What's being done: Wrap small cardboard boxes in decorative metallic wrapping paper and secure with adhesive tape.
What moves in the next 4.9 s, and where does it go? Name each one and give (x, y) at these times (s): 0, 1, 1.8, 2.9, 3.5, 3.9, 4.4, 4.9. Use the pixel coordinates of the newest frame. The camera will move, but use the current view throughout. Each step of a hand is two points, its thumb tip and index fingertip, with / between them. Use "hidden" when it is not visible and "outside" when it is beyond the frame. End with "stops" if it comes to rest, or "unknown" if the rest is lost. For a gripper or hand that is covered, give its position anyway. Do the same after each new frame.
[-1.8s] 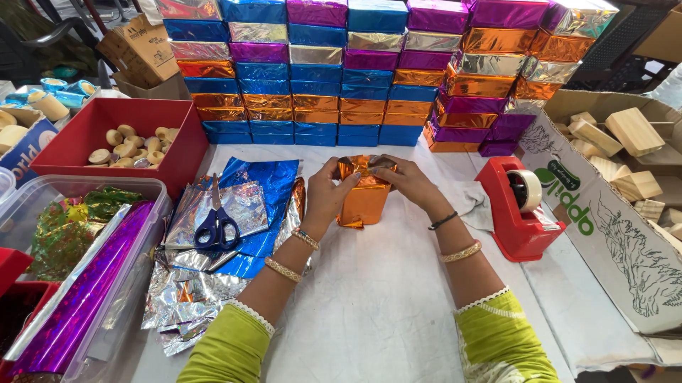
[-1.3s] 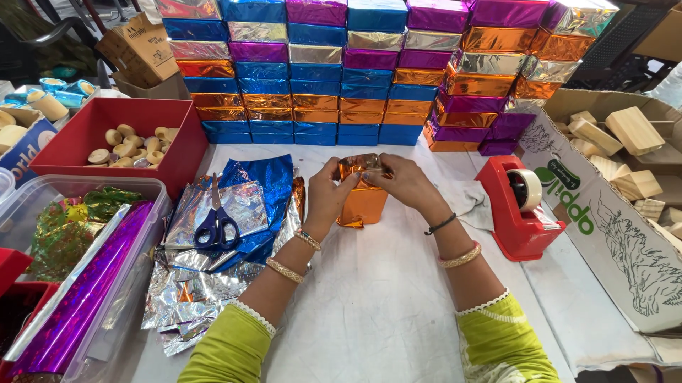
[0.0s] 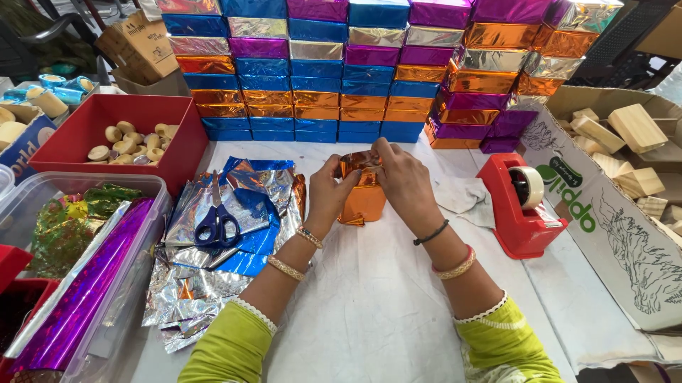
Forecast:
left hand: (358, 172)/(350, 167) (359, 174)/(351, 168) (360, 172)/(349, 170) (358, 166)/(348, 163) (358, 173)/(340, 161) (348, 184)/(335, 180) (354, 178)/(352, 173) (355, 187)/(362, 178)
right hand: (379, 166)/(381, 153) (378, 172)/(381, 154) (372, 183)/(362, 170) (377, 170)/(373, 156) (374, 172)/(366, 162) (377, 176)/(361, 169) (376, 173)/(368, 164) (381, 174)/(375, 159)

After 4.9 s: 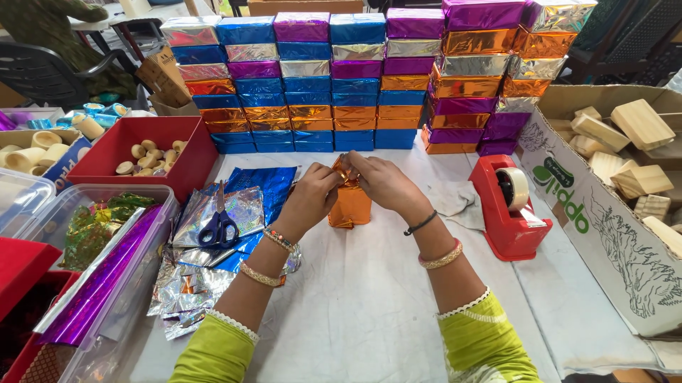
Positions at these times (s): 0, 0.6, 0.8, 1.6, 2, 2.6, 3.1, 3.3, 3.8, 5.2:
left hand: (334, 190)/(340, 181) (337, 194)/(350, 180) (340, 194)/(360, 178) (343, 198)/(359, 181) (342, 200)/(361, 181) (346, 178)/(340, 159) (346, 179)/(342, 163) (345, 183)/(350, 160) (345, 184)/(352, 159) (333, 168)/(322, 144)
right hand: (357, 177)/(350, 163) (359, 174)/(355, 160) (362, 174)/(356, 158) (363, 171)/(360, 161) (359, 171)/(364, 158) (357, 169)/(362, 158) (357, 170)/(360, 160) (358, 169)/(361, 159) stops

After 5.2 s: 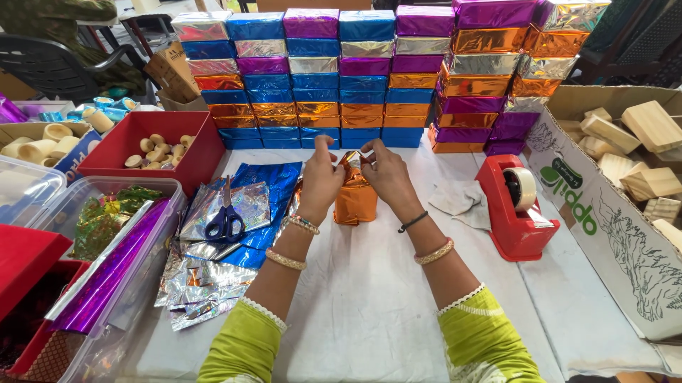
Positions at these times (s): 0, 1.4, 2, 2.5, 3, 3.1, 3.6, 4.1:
left hand: (341, 165)/(330, 140) (350, 165)/(351, 166) (349, 168)/(350, 161) (350, 167)/(348, 165) (350, 175)/(351, 172) (349, 176)/(351, 173) (349, 177)/(350, 173) (350, 181)/(352, 178)
right hand: (366, 165)/(366, 151) (368, 166)/(366, 163) (365, 168)/(363, 160) (364, 166)/(363, 160) (363, 173)/(366, 169) (368, 169)/(366, 168) (365, 176)/(364, 171) (374, 179)/(368, 177)

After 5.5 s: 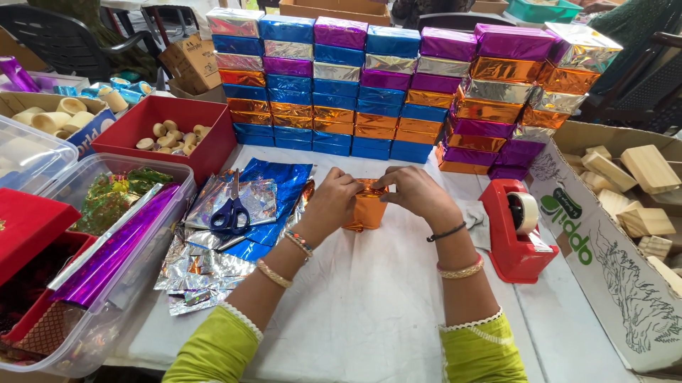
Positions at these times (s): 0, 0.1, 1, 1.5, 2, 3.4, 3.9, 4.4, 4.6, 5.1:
left hand: (351, 196)/(360, 187) (349, 195)/(359, 187) (363, 187)/(367, 178) (368, 186)/(372, 181) (367, 188)/(378, 186) (366, 201)/(374, 182) (360, 194)/(361, 181) (364, 196)/(367, 187) stops
right hand: (382, 201)/(376, 187) (381, 201)/(376, 187) (380, 185)/(375, 177) (379, 183)/(377, 179) (382, 176)/(380, 176) (382, 197)/(380, 187) (381, 189)/(376, 177) (377, 179)/(377, 177) (377, 177)/(378, 176) (381, 185)/(375, 183)

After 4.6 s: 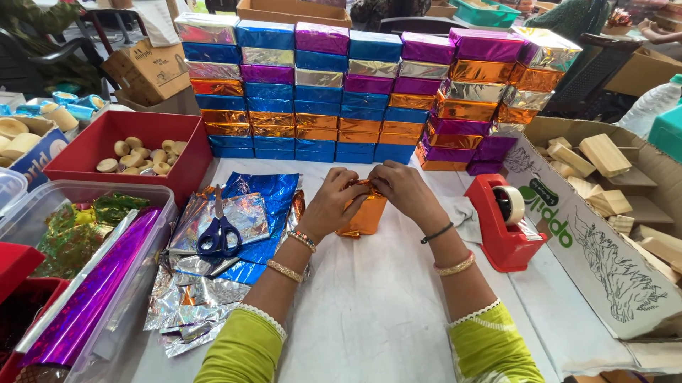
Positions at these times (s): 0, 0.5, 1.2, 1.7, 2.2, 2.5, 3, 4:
left hand: (363, 200)/(367, 190) (359, 197)/(363, 187) (361, 197)/(361, 186) (357, 191)/(359, 178) (357, 189)/(355, 177) (359, 188)/(356, 177) (358, 187)/(354, 175) (358, 184)/(351, 169)
right hand: (374, 181)/(374, 180) (378, 188)/(372, 186) (374, 191)/(372, 187) (374, 189)/(367, 175) (369, 186)/(366, 179) (370, 181)/(367, 177) (369, 186)/(366, 172) (366, 184)/(365, 165)

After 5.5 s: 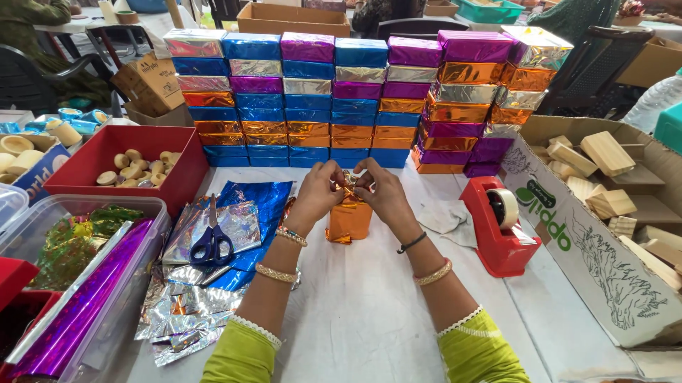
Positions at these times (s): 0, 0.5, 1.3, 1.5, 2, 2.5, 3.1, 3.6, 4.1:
left hand: (342, 191)/(338, 179) (344, 193)/(338, 174) (344, 193)/(338, 168) (343, 192)/(337, 171) (343, 194)/(348, 190) (353, 199)/(348, 177) (350, 190)/(346, 167) stops
right hand: (355, 191)/(359, 173) (353, 192)/(357, 175) (368, 177)/(364, 171) (361, 182)/(357, 174) (359, 180)/(367, 179) (364, 192)/(369, 182) (357, 194)/(361, 181) (356, 194)/(352, 182) (360, 203)/(354, 194)

